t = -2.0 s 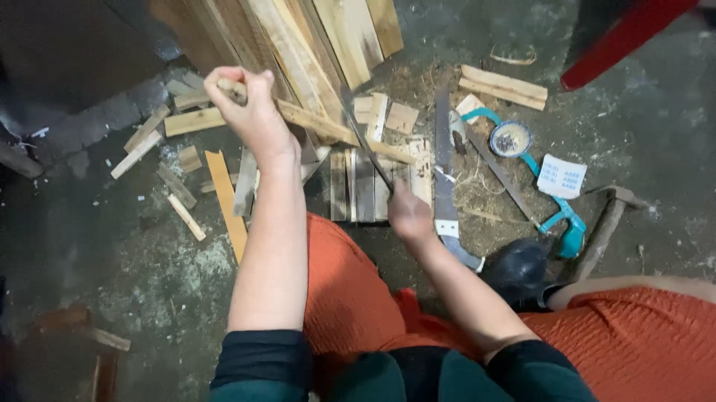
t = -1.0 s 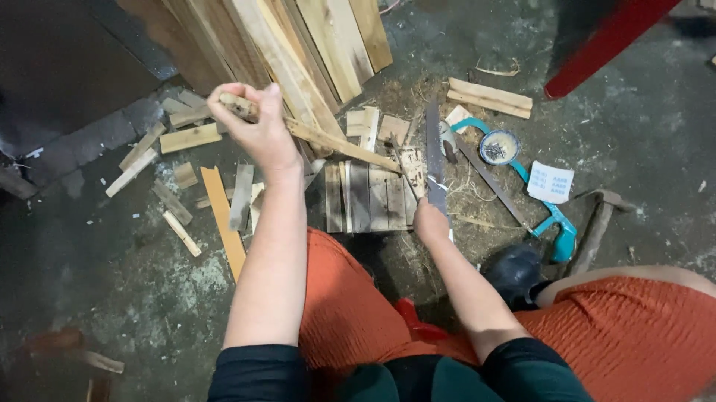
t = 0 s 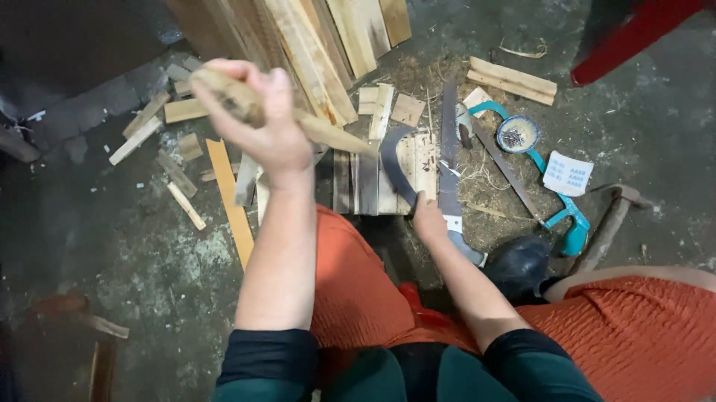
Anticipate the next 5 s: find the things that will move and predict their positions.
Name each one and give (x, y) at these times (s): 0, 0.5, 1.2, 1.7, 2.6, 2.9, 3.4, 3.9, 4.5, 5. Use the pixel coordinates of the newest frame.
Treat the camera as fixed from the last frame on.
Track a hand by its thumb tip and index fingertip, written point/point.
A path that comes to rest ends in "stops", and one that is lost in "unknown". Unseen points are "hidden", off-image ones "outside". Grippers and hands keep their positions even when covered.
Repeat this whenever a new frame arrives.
long wooden slat: (300, 122) (348, 143) (333, 131) (338, 121) (337, 126) (336, 123) (337, 124) (314, 107) (301, 114) (315, 117)
curved billhook knife: (412, 201) (419, 212) (419, 212) (419, 212) (419, 212) (419, 212) (419, 212) (419, 212) (444, 198) (379, 184)
left hand: (276, 70)/(250, 74) (341, 66)/(309, 55) (324, 63)/(293, 51) (328, 65)/(299, 52) (321, 71)/(296, 53) (318, 69)/(292, 50) (323, 68)/(294, 48) (285, 72)/(270, 44) (235, 58)/(248, 52) (243, 64)/(258, 65)
right hand: (419, 207)/(422, 195) (545, 219)/(561, 195) (618, 249)/(641, 263) (674, 271)/(677, 303) (679, 297)/(705, 325) (712, 295)/outside (712, 307)/(710, 323) (637, 183)/(629, 186) (437, 207)/(446, 191) (386, 192)/(389, 178)

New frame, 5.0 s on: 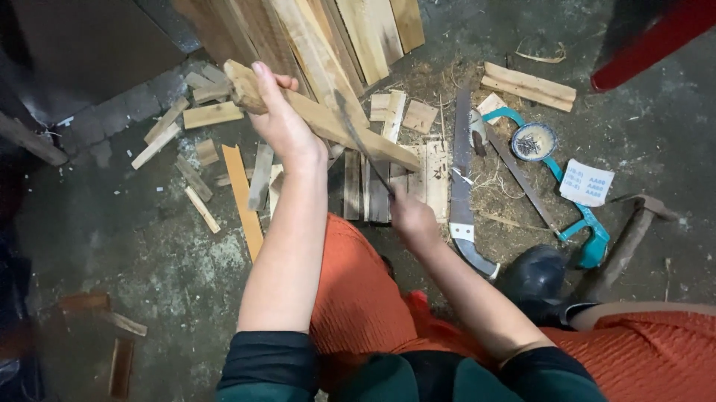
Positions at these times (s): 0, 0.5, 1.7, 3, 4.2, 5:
long wooden slat: (324, 122) (324, 123) (326, 123) (324, 118) (328, 127) (279, 85)
curved billhook knife: (387, 188) (394, 182) (398, 186) (395, 184) (383, 179) (369, 187)
left hand: (255, 71)/(270, 71) (250, 66)/(274, 85) (253, 64)/(273, 83) (252, 63)/(261, 76) (259, 70)/(273, 78) (274, 59)/(278, 66)
right hand: (394, 196)/(398, 182) (402, 202)/(402, 195) (403, 199)/(402, 195) (404, 199)/(403, 201) (397, 200)/(401, 190) (402, 190)/(406, 184)

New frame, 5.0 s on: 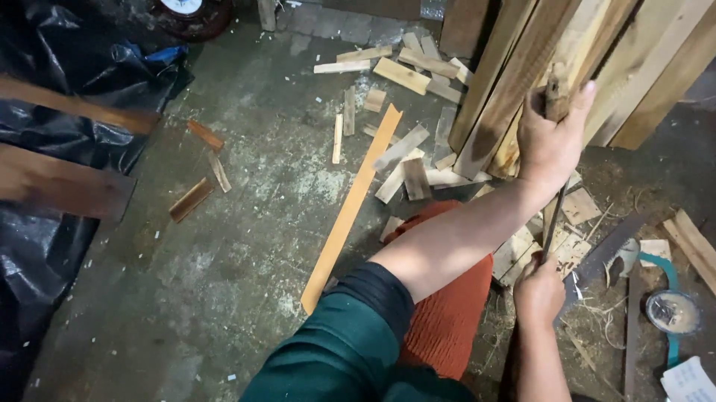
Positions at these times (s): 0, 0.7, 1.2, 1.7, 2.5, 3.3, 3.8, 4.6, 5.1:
long wooden slat: (558, 112) (556, 179) (551, 173) (559, 173) (562, 170) (561, 173) (565, 169) (566, 177) (565, 179)
curved billhook knife: (547, 246) (539, 270) (533, 252) (544, 253) (534, 251) (534, 251) (540, 252) (544, 257) (544, 260)
left hand: (590, 92)/(565, 96) (567, 96)/(548, 91) (550, 96)/(541, 98) (559, 93)/(553, 103) (561, 96)/(551, 101) (568, 96)/(556, 103) (573, 99)/(562, 99) (568, 105)/(558, 111) (575, 105)/(549, 107)
right hand: (534, 263)/(540, 261) (534, 284)/(537, 282) (528, 272)/(536, 264) (536, 269)/(544, 263) (527, 270)/(529, 265) (541, 270)/(553, 262) (533, 272)/(543, 260) (536, 276)/(538, 274) (539, 276)/(536, 277)

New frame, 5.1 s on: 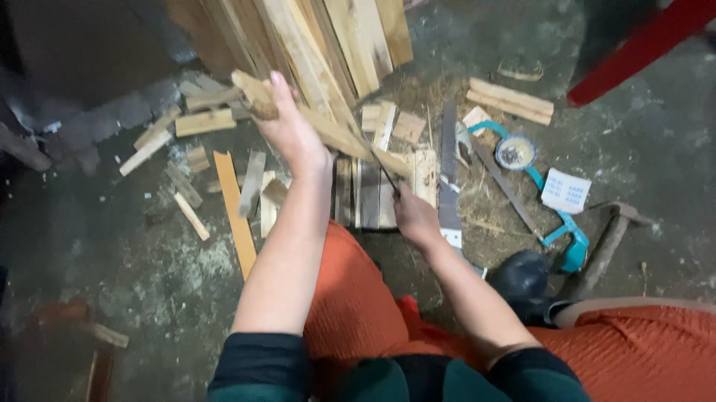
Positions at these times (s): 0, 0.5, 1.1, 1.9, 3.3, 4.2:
curved billhook knife: (395, 186) (397, 182) (389, 184) (399, 188) (400, 169) (390, 163)
left hand: (274, 75)/(271, 84) (271, 75)/(281, 81) (269, 77)/(278, 83) (263, 75)/(269, 76) (278, 76)/(289, 81) (282, 79)/(294, 85)
right hand: (399, 201)/(401, 202) (396, 197)/(399, 196) (393, 198)/(397, 200) (403, 201)/(405, 200) (396, 175)/(393, 165) (394, 171)/(388, 158)

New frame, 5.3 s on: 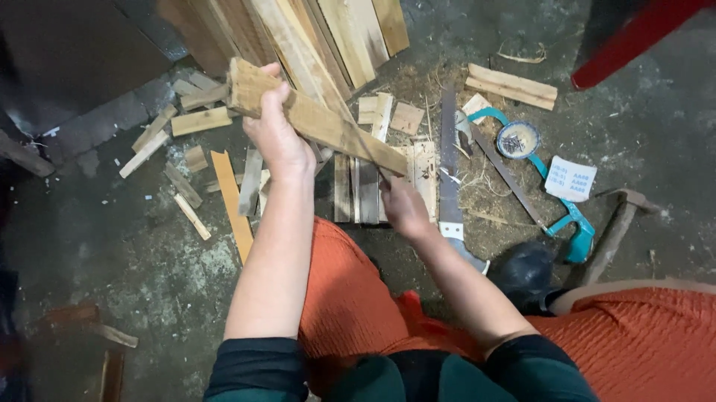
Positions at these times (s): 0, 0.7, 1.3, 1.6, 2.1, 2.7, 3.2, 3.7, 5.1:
long wooden slat: (319, 122) (322, 122) (323, 114) (323, 118) (325, 125) (325, 115) (327, 122) (325, 127) (299, 130)
curved billhook knife: (383, 176) (403, 177) (387, 170) (400, 177) (401, 182) (401, 176) (409, 185) (409, 186) (422, 190)
left hand: (280, 91)/(275, 66) (281, 90)/(277, 67) (286, 90)/(284, 62) (291, 88)/(282, 64) (288, 93)/(286, 66) (289, 92)/(287, 64) (291, 95)/(289, 64) (289, 98)/(287, 70) (244, 94)/(239, 82)
right hand: (387, 181)/(385, 200) (403, 190)/(404, 191) (391, 187)/(393, 189) (397, 188)/(401, 194) (401, 189)/(405, 192) (401, 185)/(402, 195) (406, 191)/(408, 197) (409, 193)/(411, 198) (420, 196)/(421, 203)

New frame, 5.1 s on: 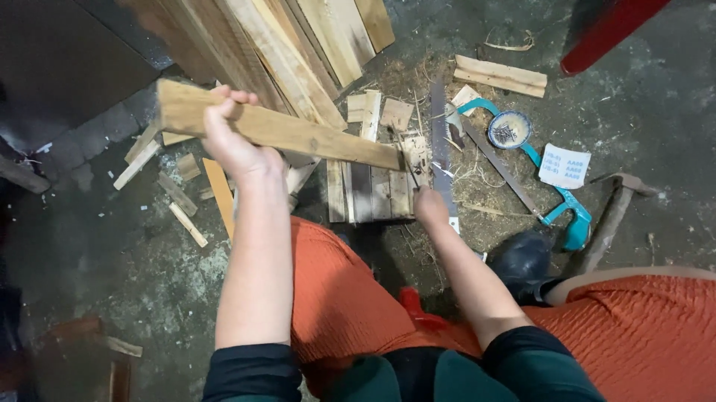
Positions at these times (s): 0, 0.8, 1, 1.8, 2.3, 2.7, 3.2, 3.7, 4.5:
long wooden slat: (285, 132) (266, 124) (274, 122) (294, 114) (290, 114) (287, 113) (289, 120) (306, 117) (301, 120)
curved billhook knife: (416, 185) (461, 198) (461, 199) (386, 167) (391, 169) (392, 167) (400, 178) (394, 171) (409, 183)
left hand: (228, 99)/(222, 87) (161, 104)/(162, 88) (168, 104)/(169, 85) (257, 91)/(259, 70) (257, 96)/(255, 73) (252, 95)/(250, 73) (255, 98)/(252, 82) (275, 100)/(271, 80) (278, 109)/(274, 84)
right hand: (414, 192)/(416, 199) (466, 212)/(475, 206) (466, 212)/(471, 211) (392, 177)/(394, 175) (394, 176)/(396, 171) (395, 176)/(396, 177) (400, 189)/(402, 191) (395, 181)/(397, 184) (408, 193)/(413, 189)

